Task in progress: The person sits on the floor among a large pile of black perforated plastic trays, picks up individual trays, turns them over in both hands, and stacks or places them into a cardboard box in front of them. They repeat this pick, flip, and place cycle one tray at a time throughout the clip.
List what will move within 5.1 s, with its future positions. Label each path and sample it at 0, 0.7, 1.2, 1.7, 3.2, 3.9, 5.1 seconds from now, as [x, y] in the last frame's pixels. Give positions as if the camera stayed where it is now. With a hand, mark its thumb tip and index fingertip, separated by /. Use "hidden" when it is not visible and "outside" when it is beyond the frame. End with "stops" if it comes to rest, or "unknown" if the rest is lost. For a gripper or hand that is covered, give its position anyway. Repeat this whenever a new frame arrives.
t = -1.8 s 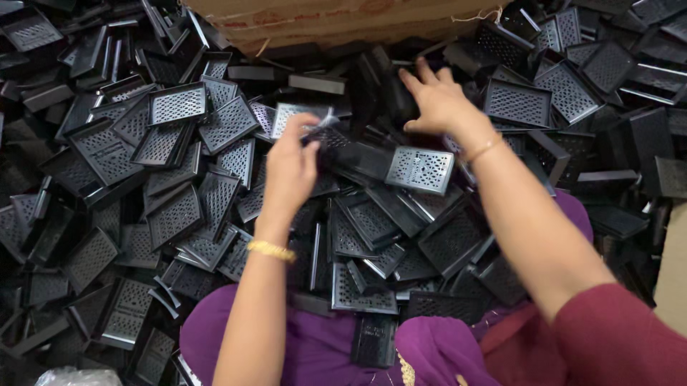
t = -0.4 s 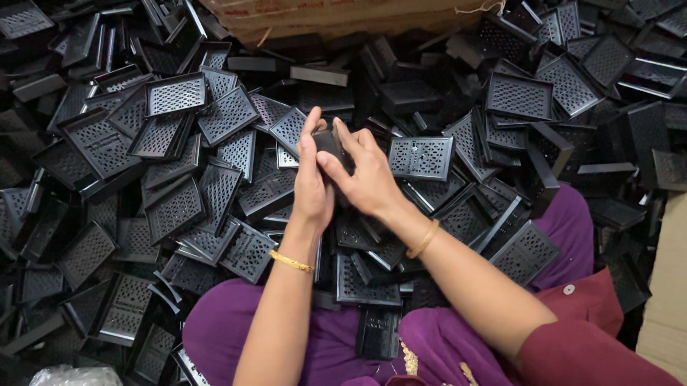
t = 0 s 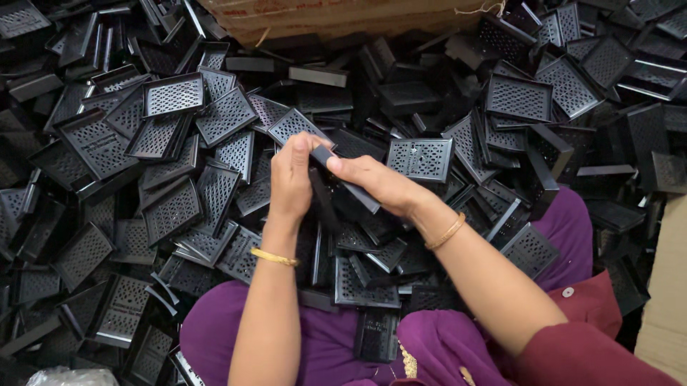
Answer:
black perforated plastic tray: [322, 193] [295, 145] [341, 139] [306, 126] hidden hidden hidden
black plastic tray: [346, 179] [319, 148] [356, 137] [328, 143] hidden hidden hidden
black perforated plastic tray: hidden hidden hidden hidden hidden [342, 168] [323, 140]
black plastic tray: hidden hidden hidden hidden hidden [358, 188] [358, 140]
left hand: [299, 137]/[326, 150] [278, 130]/[289, 119] [367, 177]/[342, 105] [290, 131]/[301, 112] [289, 120]/[296, 114] [339, 148]/[349, 117] [335, 164]/[325, 108]
right hand: [336, 161]/[323, 182] [351, 136]/[332, 147] [373, 118]/[347, 124] [322, 170]/[331, 113] [380, 46]/[380, 25] [344, 151]/[342, 148] [350, 168]/[351, 106]

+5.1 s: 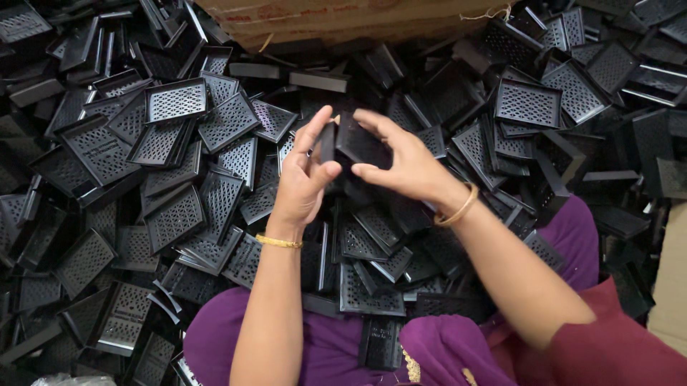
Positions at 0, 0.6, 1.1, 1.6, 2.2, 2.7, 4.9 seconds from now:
black perforated plastic tray: [326, 145] [335, 158] [335, 155] hidden hidden hidden hidden
black plastic tray: [362, 145] [358, 159] [339, 145] hidden hidden hidden hidden
black perforated plastic tray: hidden hidden hidden hidden [312, 171] [318, 133] hidden
left hand: [339, 169]/[328, 113] [351, 180]/[341, 120] [290, 133]/[310, 128] [290, 133]/[301, 123] [230, 139]/[245, 107] [289, 135]/[282, 107] [322, 204]/[313, 176]
right hand: [354, 173]/[355, 111] [358, 192]/[349, 128] [356, 168]/[352, 131] [342, 40]/[350, 27] [313, 128]/[316, 144] [331, 135]/[326, 107] [382, 26]/[389, 22]

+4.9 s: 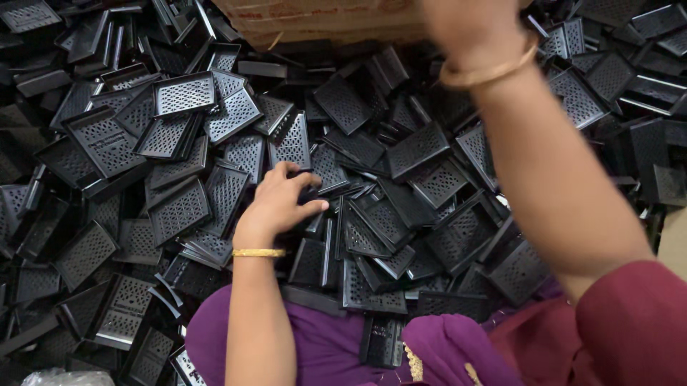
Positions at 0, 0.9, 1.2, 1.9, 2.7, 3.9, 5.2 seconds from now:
black perforated plastic tray: hidden [315, 165] [308, 135] [329, 151] hidden hidden hidden
left hand: [324, 204]/[315, 176] [274, 129]/[310, 115] [316, 146]/[311, 104] [298, 134]/[305, 118] [362, 187]/[350, 153] [339, 171]/[327, 110] [321, 154]/[312, 136]
right hand: [389, 29]/[395, 26] [354, 140]/[350, 117] [336, 168]/[344, 117] [344, 174]/[350, 107] unknown

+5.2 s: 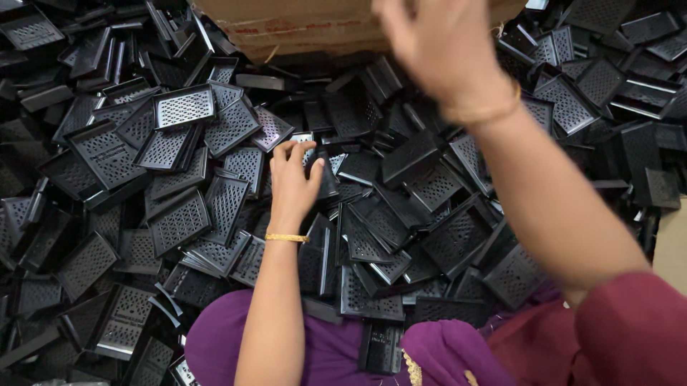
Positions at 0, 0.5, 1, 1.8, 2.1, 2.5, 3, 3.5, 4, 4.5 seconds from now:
black perforated plastic tray: [302, 150] [317, 172] [309, 168] [316, 178] [323, 162] [328, 156] [329, 166] [329, 161] [325, 167] hidden
black plastic tray: hidden hidden hidden [333, 155] [358, 142] [352, 160] [352, 168] [334, 149] [330, 155] hidden
black perforated plastic tray: [411, 158] [417, 183] [402, 158] [402, 158] [402, 158] hidden hidden hidden hidden hidden
left hand: [319, 162]/[310, 144] [329, 168]/[326, 156] [284, 147]/[296, 136] [287, 147]/[303, 126] [312, 157]/[305, 118] [341, 188]/[323, 122] [338, 187]/[329, 136] [286, 146]/[303, 139] [282, 147]/[301, 138] [295, 150]/[304, 140]
right hand: [395, 51]/[391, 34] [412, 180]/[411, 155] [328, 183]/[324, 164] [328, 173]/[334, 130] [353, 152]/[348, 132] [348, 196]/[344, 129] [346, 197]/[343, 128] [364, 175]/[353, 139] [361, 178]/[350, 144] outside

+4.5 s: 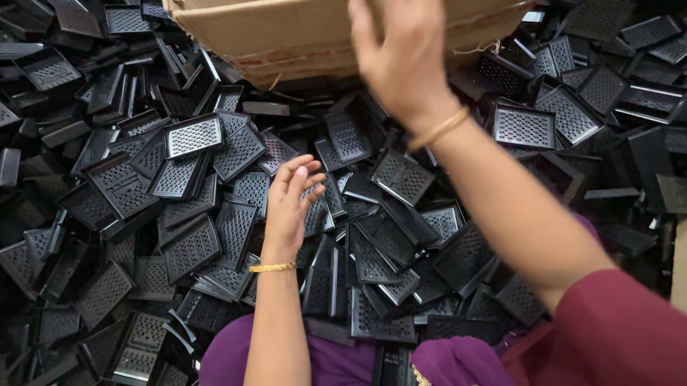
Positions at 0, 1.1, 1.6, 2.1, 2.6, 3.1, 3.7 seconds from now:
black perforated plastic tray: hidden hidden hidden [280, 193] [285, 160] [302, 159] [308, 163]
black plastic tray: hidden hidden hidden hidden [389, 122] [323, 117] [360, 156]
black perforated plastic tray: hidden [337, 165] [337, 165] [362, 267] [354, 277] stops
left hand: [302, 169]/[309, 159] [301, 138]/[312, 100] [285, 220]/[302, 180] [253, 175]/[245, 153] [254, 159]/[264, 153] [263, 158]/[271, 131] [326, 175]/[303, 126]
right hand: [362, 11]/outside [363, 141]/[350, 112] [383, 224]/[354, 189] [415, 294]/[384, 263] [376, 148]/[381, 136] [359, 137]/[346, 108] [352, 184]/[361, 127]

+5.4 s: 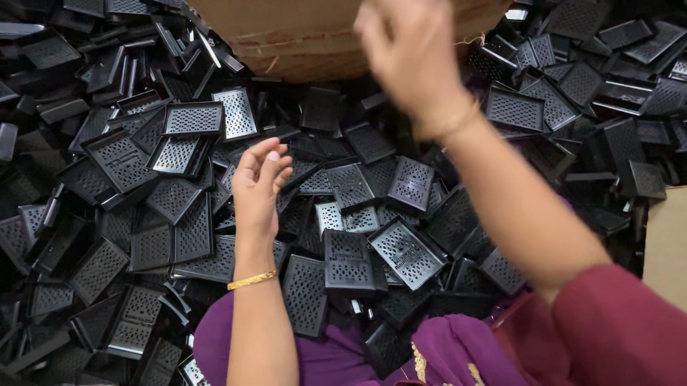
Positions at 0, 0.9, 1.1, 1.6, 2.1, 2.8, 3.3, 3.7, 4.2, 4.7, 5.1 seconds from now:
black perforated plastic tray: hidden [285, 186] [273, 177] [270, 187] [289, 191] [295, 172] [303, 175] [308, 189] [293, 189] [295, 195] hidden
black perforated plastic tray: [351, 186] [357, 182] [361, 183] [309, 146] [304, 159] [315, 180] [319, 178] [322, 189] [297, 178] [299, 184] hidden
left hand: [274, 152]/[276, 141] [253, 155]/[243, 144] [218, 158]/[240, 141] [201, 159]/[244, 144] [228, 155]/[265, 143] [264, 151]/[284, 140] [281, 155]/[303, 145] [286, 157]/[316, 178] [238, 158]/[265, 170] [236, 164]/[268, 176] [230, 163]/[248, 150]
right hand: [351, 71]/[361, 67] [339, 209]/[345, 184] [358, 194]/[354, 183] [330, 158]/[327, 145] [320, 179]/[320, 160] [309, 212]/[320, 158] [308, 210]/[319, 158] [312, 212]/[316, 165] [327, 206]/[319, 161] [328, 204]/[315, 181] [350, 9]/outside

